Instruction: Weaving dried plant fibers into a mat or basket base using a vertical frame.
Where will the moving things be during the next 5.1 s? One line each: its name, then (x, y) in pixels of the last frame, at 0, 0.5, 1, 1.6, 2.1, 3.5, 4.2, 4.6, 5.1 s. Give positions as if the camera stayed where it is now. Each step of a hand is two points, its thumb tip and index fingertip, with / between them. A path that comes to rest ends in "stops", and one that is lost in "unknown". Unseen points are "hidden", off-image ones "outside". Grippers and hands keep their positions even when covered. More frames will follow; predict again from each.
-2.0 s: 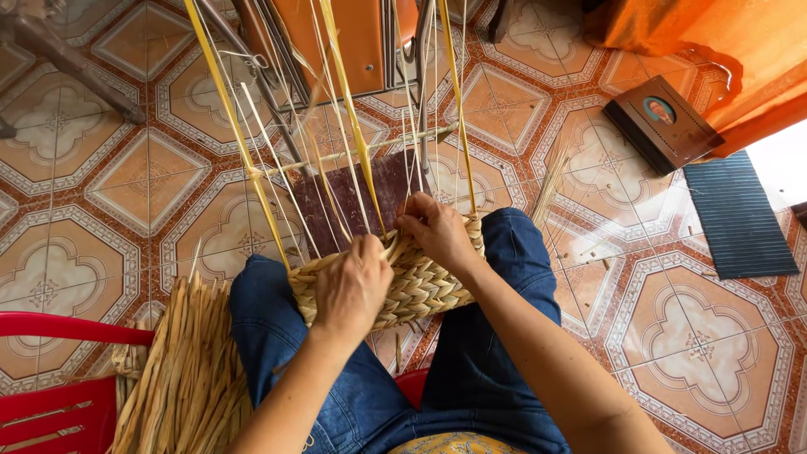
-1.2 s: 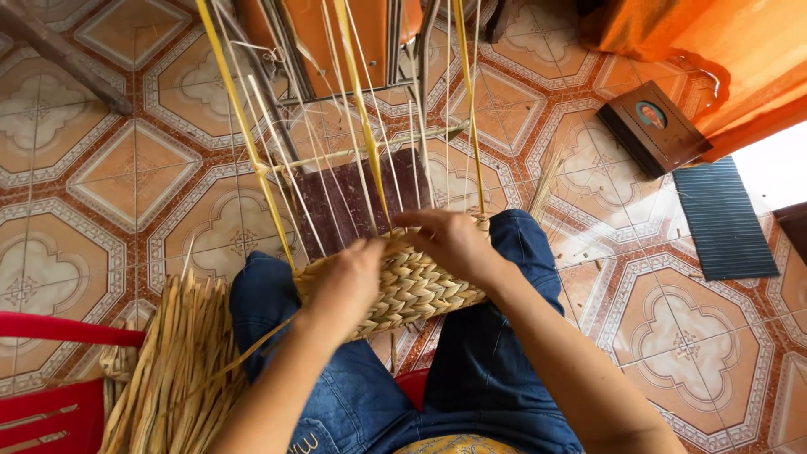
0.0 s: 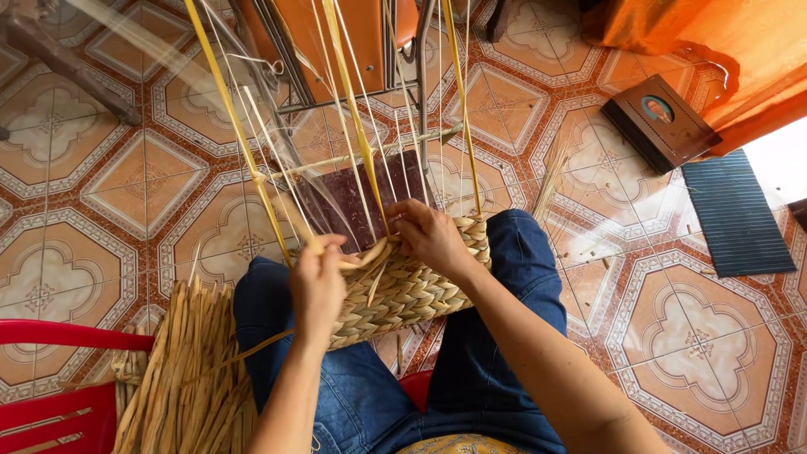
dried fiber strand: (262, 344) (263, 340) (250, 277) (281, 217) (240, 260) (265, 298) (261, 297) (327, 251) (315, 192)
dried fiber strand: (309, 202) (294, 271) (256, 238) (288, 190) (337, 125) (322, 164) (270, 278) (300, 268) (334, 256)
left hand: (338, 244)/(345, 241) (384, 260)/(366, 247) (373, 256)/(369, 244) (310, 221)/(342, 230) (351, 251)/(349, 241) (372, 255)/(372, 251) (351, 265)/(338, 260) (321, 260)/(310, 260) (321, 198)/(327, 214)
right hand: (399, 221)/(391, 215) (413, 209)/(403, 205) (377, 239)/(378, 232) (384, 230)/(383, 224) (373, 242)/(376, 230) (371, 230)/(369, 227) (370, 229)/(371, 220) (346, 250)/(344, 242) (356, 237)/(359, 228)

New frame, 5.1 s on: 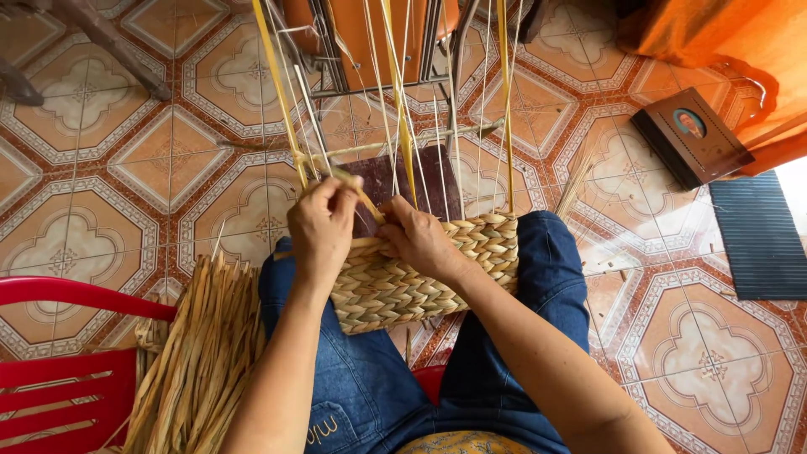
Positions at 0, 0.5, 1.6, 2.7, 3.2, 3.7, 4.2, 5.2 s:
dried fiber strand: (347, 179) (267, 229) (296, 281) hidden (317, 265) (280, 279) (275, 268) (282, 258)
dried fiber strand: (359, 243) (360, 254) (332, 273) hidden (334, 274) (371, 250) (372, 256) hidden
long dried fiber strand: hidden hidden hidden (201, 311) (273, 278) (218, 317) (224, 327) (223, 306)
left hand: (354, 185)/(356, 202) (348, 246)/(330, 220) (193, 307)/(192, 301) (368, 260)/(360, 228) (271, 267)/(250, 249) (364, 248)/(355, 237) (370, 245)/(367, 241) (364, 254)/(356, 240)
right hand: (383, 227)/(385, 218) (371, 233)/(372, 234) (376, 232)/(373, 219) (375, 241)/(373, 237) (377, 222)/(376, 206) (392, 247)/(398, 241) (398, 257)/(400, 250) (381, 215)/(387, 215)

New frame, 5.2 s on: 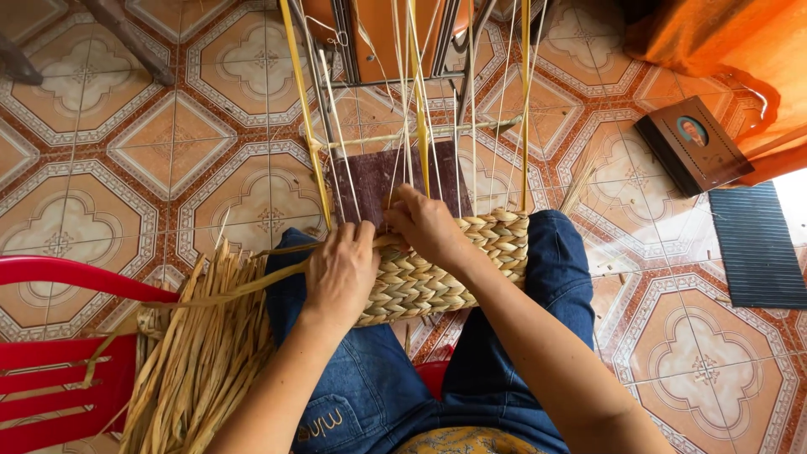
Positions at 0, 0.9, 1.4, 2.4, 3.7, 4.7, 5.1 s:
dried fiber strand: (288, 250) (273, 241) (345, 243) hidden hidden hidden (313, 238)
long dried fiber strand: (227, 296) (228, 331) (231, 350) (237, 203) (218, 320) (311, 300) (308, 302)
left hand: (370, 249)/(363, 234) (372, 234)/(371, 236) (334, 252)/(327, 239) (336, 231)/(339, 228) (345, 271)/(332, 243) (321, 214)/(333, 209) (271, 236)/(279, 229)
right hand: (390, 210)/(395, 210) (373, 220)/(374, 218) (367, 223)/(371, 217) (357, 224)/(357, 215) (356, 213)/(356, 207) (336, 223)/(339, 224) (355, 211)/(344, 205)

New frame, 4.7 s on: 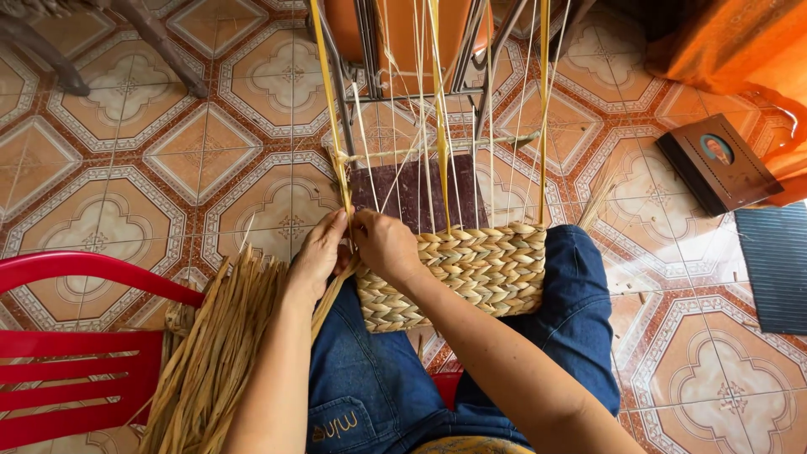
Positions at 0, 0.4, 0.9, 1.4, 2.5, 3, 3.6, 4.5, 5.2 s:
dried fiber strand: hidden (333, 240) (300, 239) (267, 237) (298, 250) (288, 244) (281, 254) (404, 209) (375, 231)
long dried fiber strand: (328, 300) (326, 302) (324, 304) (270, 303) (296, 211) (376, 171) (433, 184) (425, 356) (410, 367)
left hand: (341, 217)/(352, 214) (293, 237)/(300, 231) (358, 342)/(363, 317) (336, 257)/(339, 253) (347, 252)/(354, 237) (364, 244)/(369, 246) (355, 248)/(347, 232) (359, 238)/(358, 230) (361, 232)/(374, 218)
right hand: (355, 227)/(358, 228) (375, 216)/(365, 210) (333, 239)/(340, 232) (323, 236)/(327, 230) (370, 225)/(374, 206) (371, 242)/(370, 230) (495, 285)/(488, 276) (454, 347)/(436, 345) (378, 232)/(381, 214)

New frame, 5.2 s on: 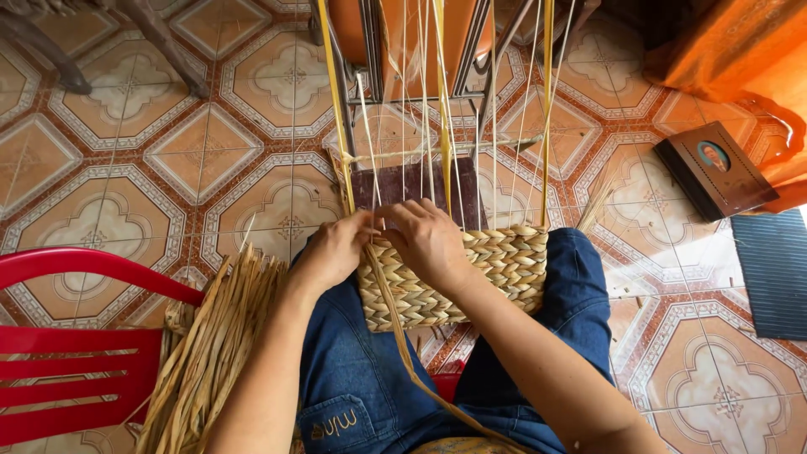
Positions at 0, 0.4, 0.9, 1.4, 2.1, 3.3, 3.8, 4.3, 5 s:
long dried fiber strand: (410, 366) (410, 356) (406, 369) (408, 364) (409, 362) (421, 365) (423, 366) (405, 229) (536, 194)
long dried fiber strand: hidden hidden hidden (203, 290) (270, 350) (529, 254) (520, 249) (536, 257) (529, 288)
left hand: (362, 232)/(374, 218) (330, 223)/(331, 211) (354, 240)/(354, 242) (203, 289)/(202, 284) (346, 286)/(344, 281) (357, 246)/(354, 241) (361, 231)/(354, 226) (384, 248)/(383, 243) (378, 231)/(383, 228)
right hand: (379, 232)/(382, 214) (379, 237)/(386, 234) (380, 237)/(385, 236) (387, 243)/(381, 234) (397, 249)/(389, 230) (381, 238)/(384, 231) (371, 241)/(381, 232) (424, 218)/(426, 216) (422, 220)/(406, 220)

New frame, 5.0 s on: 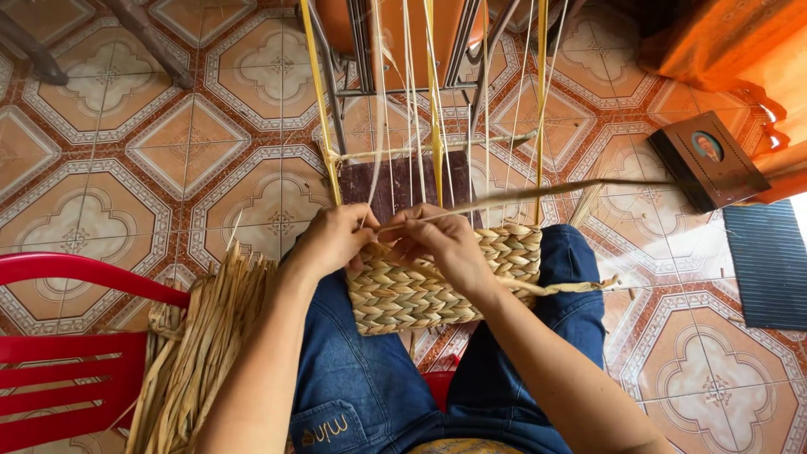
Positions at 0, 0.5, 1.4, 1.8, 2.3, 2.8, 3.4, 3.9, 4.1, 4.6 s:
long dried fiber strand: (530, 192) (531, 241) (525, 246) (501, 261) (458, 284) (437, 265) (501, 147) (515, 175) (523, 184) (452, 231)
long dried fiber strand: (523, 286) (487, 279) (482, 195) (490, 163) (536, 227) (533, 232) (543, 230) (543, 239) (550, 250) (476, 268)
left hand: (370, 230)/(375, 227) (365, 224)/(373, 219) (380, 228)/(370, 231) (376, 227)/(380, 219) (399, 237)/(399, 227) (376, 226)/(367, 211) (400, 227)/(392, 231) (394, 223)/(397, 223) (397, 233)/(400, 233) (401, 215)/(404, 216)
right hand: (414, 219)/(398, 220) (433, 236)/(449, 229) (408, 227)/(403, 223) (441, 192)/(431, 198) (410, 241)/(409, 214) (423, 242)/(441, 228) (424, 229)/(421, 214) (454, 191)/(437, 196) (452, 200)/(436, 189) (470, 233)/(485, 230)

